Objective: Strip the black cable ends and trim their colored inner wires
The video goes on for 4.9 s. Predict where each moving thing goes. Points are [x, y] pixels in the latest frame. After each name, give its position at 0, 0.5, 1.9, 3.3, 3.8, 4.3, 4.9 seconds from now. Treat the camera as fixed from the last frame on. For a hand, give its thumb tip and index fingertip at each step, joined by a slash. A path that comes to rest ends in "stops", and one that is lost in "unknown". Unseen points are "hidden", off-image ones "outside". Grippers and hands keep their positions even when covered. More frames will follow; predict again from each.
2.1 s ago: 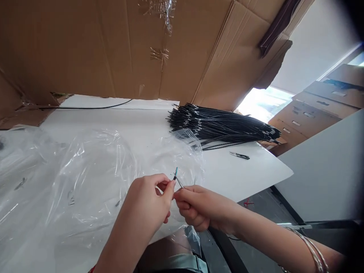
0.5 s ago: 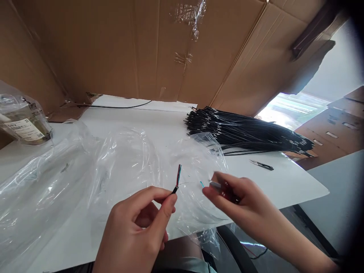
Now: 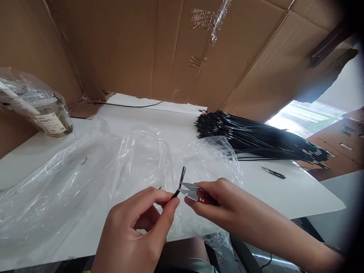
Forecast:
black cable with colored inner wires: [177, 193] [104, 196] [53, 192] hidden hidden [20, 205] [13, 200]
red-handled thread snips: [198, 193] [134, 189] [70, 188] [58, 164] [82, 176] [67, 190] [69, 191]
left hand: [179, 199]/[177, 213] [101, 203]/[106, 213] [51, 198]/[53, 213] unknown
right hand: [189, 203]/[215, 213] [127, 201]/[144, 206] [74, 201]/[80, 197] [22, 179]/[62, 185] [61, 195]/[91, 187] [54, 208]/[73, 201] [52, 206]/[78, 203]

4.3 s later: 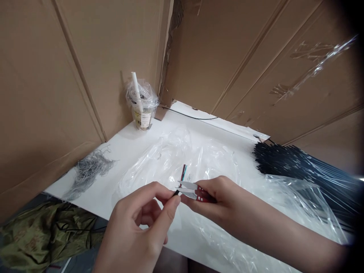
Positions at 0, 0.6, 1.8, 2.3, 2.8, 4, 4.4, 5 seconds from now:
black cable with colored inner wires: [176, 193] [173, 186] [169, 185] [164, 183] [162, 184] [233, 226] [314, 269] outside
red-handled thread snips: [197, 192] [198, 193] [190, 185] [180, 185] [175, 188] [277, 207] outside outside
left hand: [182, 194]/[178, 212] [180, 189]/[175, 206] [167, 190]/[171, 199] [161, 188]/[163, 199] [159, 191]/[160, 202] [240, 232]/[226, 224] [321, 267]/[303, 272] outside
right hand: [184, 202]/[213, 207] [182, 200]/[214, 211] [169, 200]/[202, 202] [166, 192]/[193, 200] [168, 196]/[189, 203] [245, 213]/[241, 217] [340, 263]/outside outside

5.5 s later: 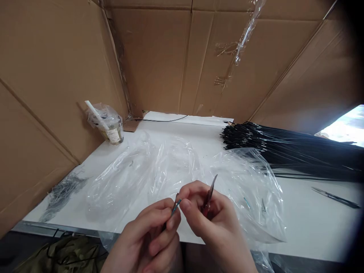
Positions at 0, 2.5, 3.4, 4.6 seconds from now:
black cable with colored inner wires: [173, 210] [179, 230] [172, 210] hidden
red-handled thread snips: [208, 202] [216, 231] [223, 235] [219, 239]
left hand: [176, 206]/[171, 229] [188, 230]/[192, 256] [178, 210]/[180, 220] unknown
right hand: [175, 197]/[177, 205] [179, 245]/[184, 238] [180, 211]/[202, 216] [181, 210]/[199, 220]

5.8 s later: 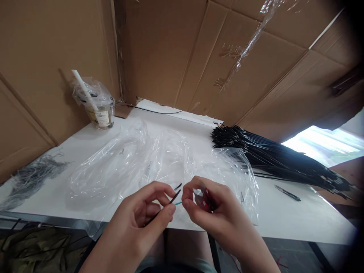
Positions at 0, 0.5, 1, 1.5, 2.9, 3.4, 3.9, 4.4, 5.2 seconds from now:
black cable with colored inner wires: [171, 202] [162, 219] [177, 214] [178, 222] [178, 205] [178, 210] [175, 204] [165, 219] [170, 243]
red-handled thread snips: [206, 199] [190, 193] [212, 205] [202, 206] [216, 207] [211, 204] [209, 203] [200, 212] [197, 224]
left hand: [182, 200]/[178, 202] [182, 227]/[190, 228] [183, 213]/[182, 219] [184, 217]/[189, 217] [177, 207]/[170, 202] [173, 211]/[182, 216] unknown
right hand: [185, 207]/[187, 209] [178, 209]/[182, 211] [186, 209]/[183, 219] [183, 227]/[187, 230] [184, 203]/[180, 208] [184, 206]/[185, 209] [180, 203]/[177, 205] [188, 223]/[185, 217] [195, 250]/[205, 238]

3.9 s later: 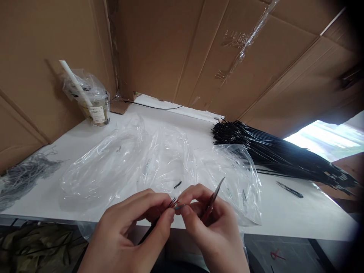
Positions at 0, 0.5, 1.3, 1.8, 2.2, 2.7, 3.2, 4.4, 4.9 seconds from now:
black cable with colored inner wires: [173, 206] [162, 223] [168, 248] [184, 210] [204, 222] [188, 226] [182, 231] [180, 236] [179, 235]
red-handled thread snips: [210, 206] [200, 214] [196, 227] [216, 218] [233, 223] [218, 243] [212, 252] outside [207, 251]
right hand: [178, 206]/[174, 207] [187, 226]/[184, 221] [195, 255]/[205, 242] [193, 215]/[186, 212] [195, 221]/[194, 225] [183, 224]/[195, 247] [178, 231]/[187, 250] [179, 233]/[179, 249] [173, 239]/[174, 256]

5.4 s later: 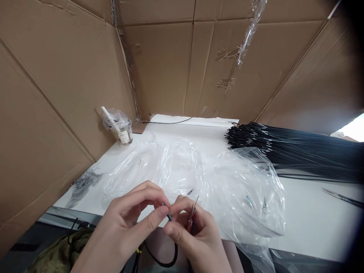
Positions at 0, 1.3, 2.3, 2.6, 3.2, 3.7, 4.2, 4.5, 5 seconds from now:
black cable with colored inner wires: [169, 218] [161, 214] [161, 214] [159, 219] [160, 228] [161, 233] [165, 216] [165, 213] [168, 212]
red-handled thread snips: [191, 219] [187, 224] [185, 222] [184, 226] [186, 224] [188, 227] [181, 235] [191, 222] [197, 221]
left hand: [168, 203]/[169, 214] [156, 197]/[143, 214] [156, 205]/[157, 208] [154, 212]/[154, 219] [154, 213]/[159, 218] [153, 219]/[154, 226] [157, 198]/[148, 211] [165, 198]/[165, 197] [168, 202]/[175, 209]
right hand: [159, 224]/[165, 220] [160, 216]/[168, 199] [157, 215]/[165, 206] [155, 222]/[166, 209] [150, 244]/[167, 212] [150, 246]/[168, 214] [161, 217]/[168, 215] [160, 210]/[173, 208] [168, 210]/[167, 206]

